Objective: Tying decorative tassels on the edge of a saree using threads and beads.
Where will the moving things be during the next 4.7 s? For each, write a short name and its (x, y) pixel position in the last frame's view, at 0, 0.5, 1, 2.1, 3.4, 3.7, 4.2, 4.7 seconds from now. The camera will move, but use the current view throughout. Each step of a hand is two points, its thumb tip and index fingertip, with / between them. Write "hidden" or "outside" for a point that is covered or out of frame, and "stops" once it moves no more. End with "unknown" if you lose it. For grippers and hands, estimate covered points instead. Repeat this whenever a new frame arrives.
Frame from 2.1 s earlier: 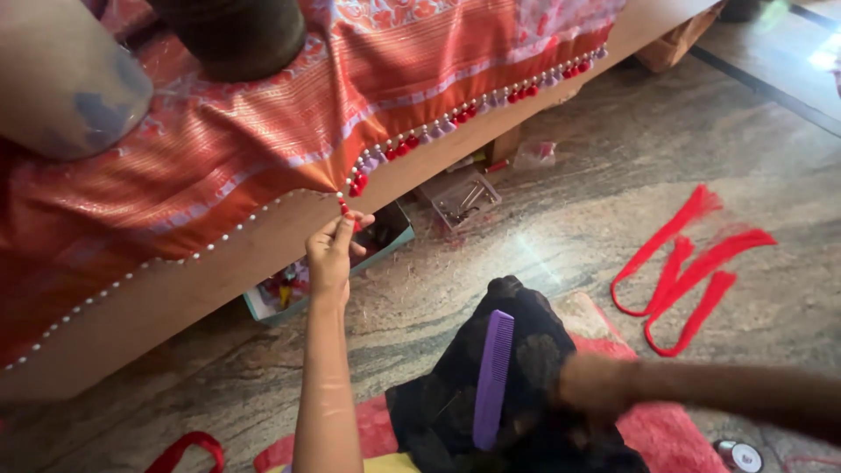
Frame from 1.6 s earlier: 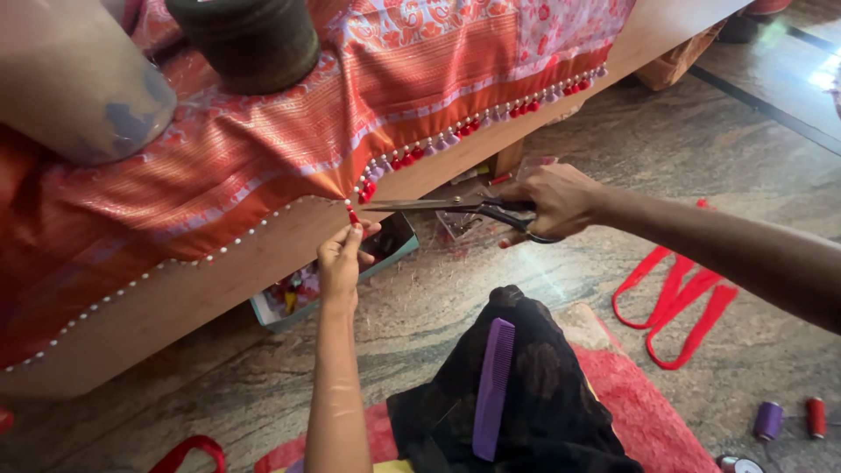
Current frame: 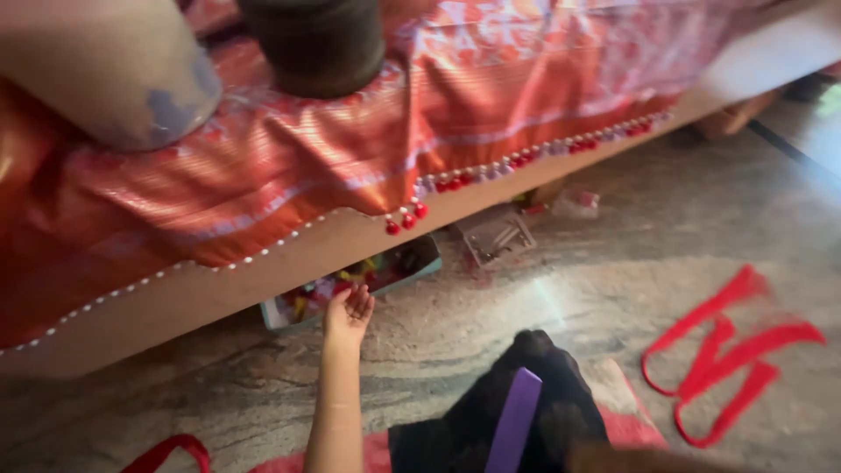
left hand: (347, 285)/(353, 284) (342, 285)/(332, 281) (352, 245)/(354, 233) (379, 225)/(379, 230) (355, 220)/(369, 209) (340, 227)/(360, 205) (386, 221)/(386, 212) (391, 213)/(392, 206)

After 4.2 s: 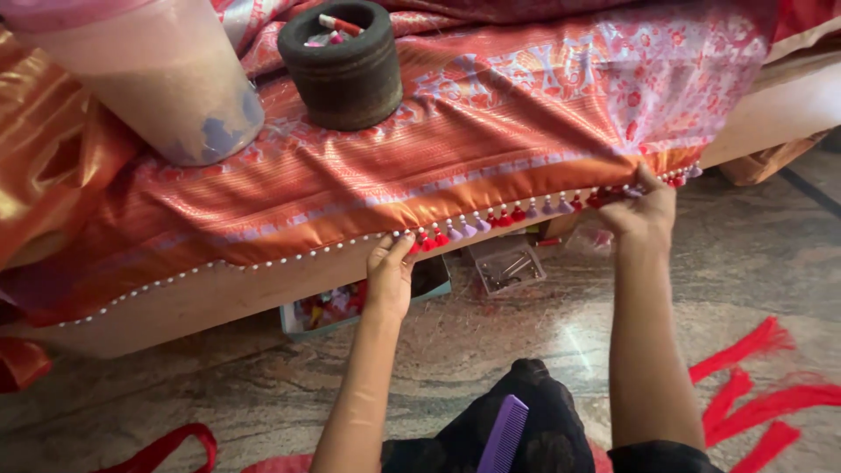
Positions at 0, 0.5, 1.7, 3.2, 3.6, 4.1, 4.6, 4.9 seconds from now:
purple comb: (503, 436) (503, 436) (503, 436) (503, 436) (503, 436) outside outside outside
orange saree with tassels: (374, 171) (377, 162) (381, 161) (377, 163) (281, 205) stops
left hand: (408, 238)/(409, 229) (414, 230)/(415, 224) (449, 232)/(449, 225) (406, 233)/(457, 219) (409, 353)/(425, 343) outside outside outside
right hand: (644, 161)/(629, 154) (673, 142)/(658, 137) (691, 130)/(678, 129) (683, 136)/(671, 134) (594, 254)/(590, 249) (507, 464)/(483, 428) (512, 461)/(497, 444) outside

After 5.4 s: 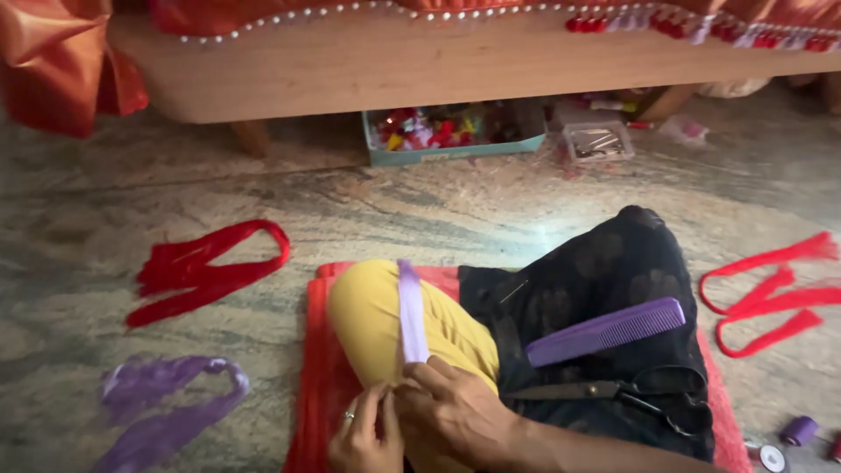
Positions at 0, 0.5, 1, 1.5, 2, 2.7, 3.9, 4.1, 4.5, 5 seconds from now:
lavender thread bundle with needle: (413, 315) (408, 311) (569, 289) (588, 277) (545, 273) (512, 285) (554, 232) (639, 211) (789, 193) (736, 234)
left hand: (390, 388)/(384, 381) (408, 387)/(405, 361) (377, 391)/(374, 368) (437, 382)/(434, 359) (485, 295)/(479, 286) (483, 289)/(471, 278) (435, 210)/(432, 215) (386, 191)/(382, 192) (437, 236)/(421, 230) (462, 279)/(452, 266)
right hand: (422, 421)/(399, 397) (436, 373)/(429, 363) (617, 235)/(610, 225) (652, 230)/(650, 222) (541, 240)/(528, 236) (497, 273)/(496, 274) (601, 171)/(604, 162) (696, 147)/(701, 137) (824, 135)/(824, 133) (669, 230)/(666, 223)

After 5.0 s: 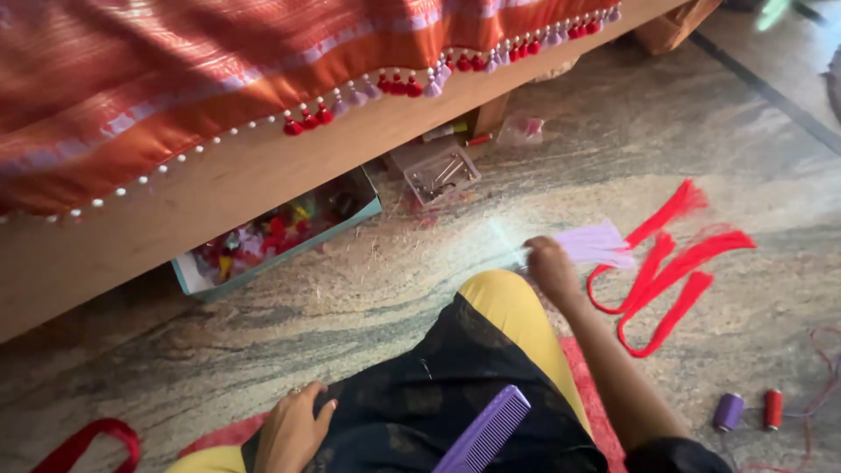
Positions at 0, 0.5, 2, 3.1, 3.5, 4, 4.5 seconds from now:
lavender thread bundle with needle: (589, 244) (550, 281) (472, 327) stops
orange saree with tassels: (230, 63) (230, 63) (228, 77) (224, 98) (229, 95) (246, 89) (249, 93)
left hand: (332, 403)/(320, 389) (322, 311)/(317, 300) (278, 143)/(284, 141) (298, 172)/(299, 166) (304, 167)/(300, 161) (330, 163)/(337, 163) (281, 157)/(305, 148)
right hand: (533, 254)/(528, 247) (500, 315)/(490, 305) unknown

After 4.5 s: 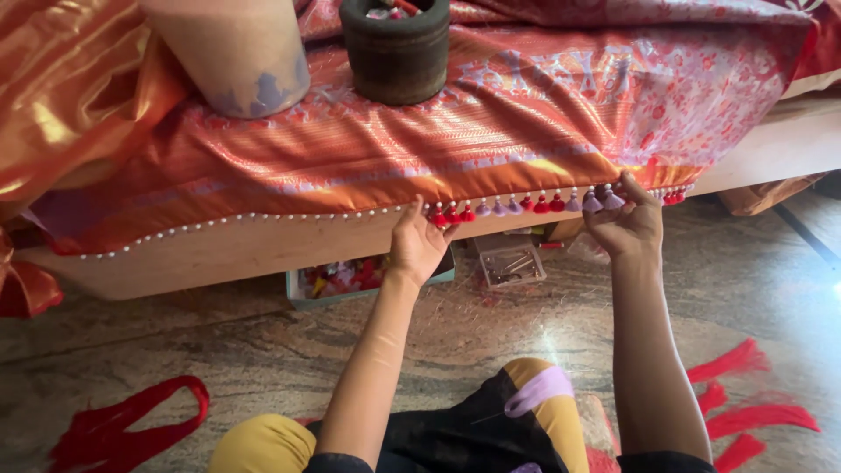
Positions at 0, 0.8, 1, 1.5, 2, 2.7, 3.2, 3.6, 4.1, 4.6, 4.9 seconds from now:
lavender thread bundle with needle: (539, 390) (539, 390) (539, 390) (539, 390) (539, 390) (539, 390) (539, 390) (539, 390) (539, 390) (539, 390) (495, 318)
orange saree with tassels: (401, 145) (406, 145) (410, 145) (410, 142) (410, 142) (409, 145) (410, 144) (413, 150) (368, 149) stops
left hand: (416, 201)/(434, 198) (461, 211)/(463, 205) (477, 212)/(472, 203) (464, 203)/(468, 198) (486, 219)/(479, 204) (496, 218)/(501, 206) (489, 214)/(490, 207) (460, 213)/(494, 206) (420, 250)/(434, 241) (382, 256)/(386, 249) (477, 311)/(490, 290)
right hand: (628, 172)/(624, 177) (622, 176)/(618, 180) (623, 178)/(616, 179) (625, 175)/(617, 173) (622, 179)/(617, 176) (621, 181)/(613, 177) (618, 184)/(610, 180) (623, 190)/(613, 183) (578, 260)/(568, 252) (487, 436)/(490, 439) (484, 297)/(484, 290)

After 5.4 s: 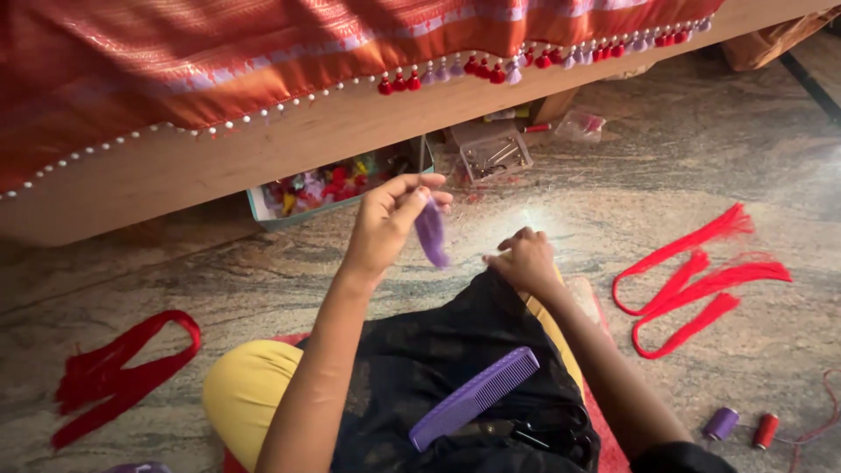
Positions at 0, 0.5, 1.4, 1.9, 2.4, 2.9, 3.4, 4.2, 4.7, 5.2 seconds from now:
purple comb: (473, 398) (473, 398) (607, 270) (588, 217) (524, 305) (535, 227) (547, 217) (498, 307) (530, 229) (517, 227)
lavender thread bundle with needle: (431, 229) (418, 244) (552, 227) (520, 286) (499, 301) (500, 298) (503, 303) (501, 290) stops
left hand: (426, 192)/(444, 183) (405, 212)/(423, 206) (518, 225)/(534, 228) (488, 334)/(500, 332) (453, 336)/(456, 320) (454, 338)/(455, 320) (456, 339)/(456, 324) (456, 333)/(456, 323) (456, 337)/(456, 324) (461, 338)/(461, 326)
right hand: (487, 253)/(500, 244) (544, 213)/(550, 214) (570, 309)/(569, 298) (565, 267)/(557, 234) (546, 293)/(516, 258) (545, 274)/(535, 242) (545, 264)/(530, 228) (526, 318)/(510, 297) (536, 277)/(526, 242) (533, 268)/(517, 237)

